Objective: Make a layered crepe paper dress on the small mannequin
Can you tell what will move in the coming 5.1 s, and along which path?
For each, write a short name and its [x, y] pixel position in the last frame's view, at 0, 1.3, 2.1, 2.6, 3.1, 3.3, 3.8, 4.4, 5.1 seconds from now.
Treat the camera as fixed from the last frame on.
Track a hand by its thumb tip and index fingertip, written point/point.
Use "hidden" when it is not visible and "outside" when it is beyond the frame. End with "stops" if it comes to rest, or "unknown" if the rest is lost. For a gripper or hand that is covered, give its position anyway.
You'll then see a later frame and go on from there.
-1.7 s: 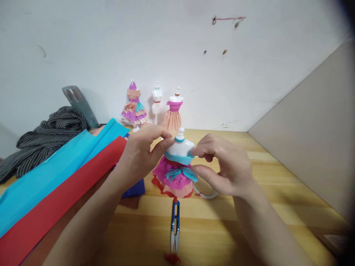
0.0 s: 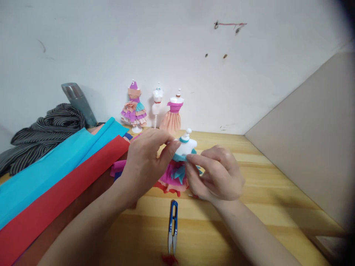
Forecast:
small mannequin in pink layered dress with blue trim: [179, 163] [185, 162] [182, 163] [183, 164] [182, 163] [181, 163] [178, 163] [170, 159] [173, 160]
left hand: [178, 141]/[174, 148] [186, 160]/[192, 140] [173, 151]/[170, 159] [170, 149]/[174, 149] [170, 151]/[173, 150] [170, 154]/[172, 146] [174, 140]/[175, 149] [165, 130]/[158, 147] [168, 134]/[167, 145]
right hand: [189, 157]/[186, 159] [203, 138]/[198, 142] [202, 140]/[196, 144] [201, 141]/[195, 144] [201, 141]/[195, 144] [200, 141]/[194, 142] [195, 147]/[193, 142] [179, 153]/[187, 156] [178, 156]/[188, 158]

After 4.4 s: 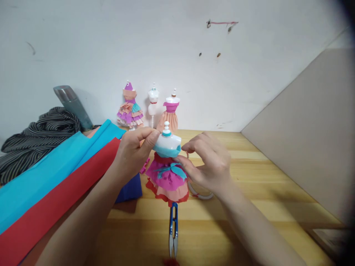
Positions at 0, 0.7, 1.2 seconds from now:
left hand: [160, 132]/[155, 149] [164, 136]/[164, 147] [162, 134]/[162, 147]

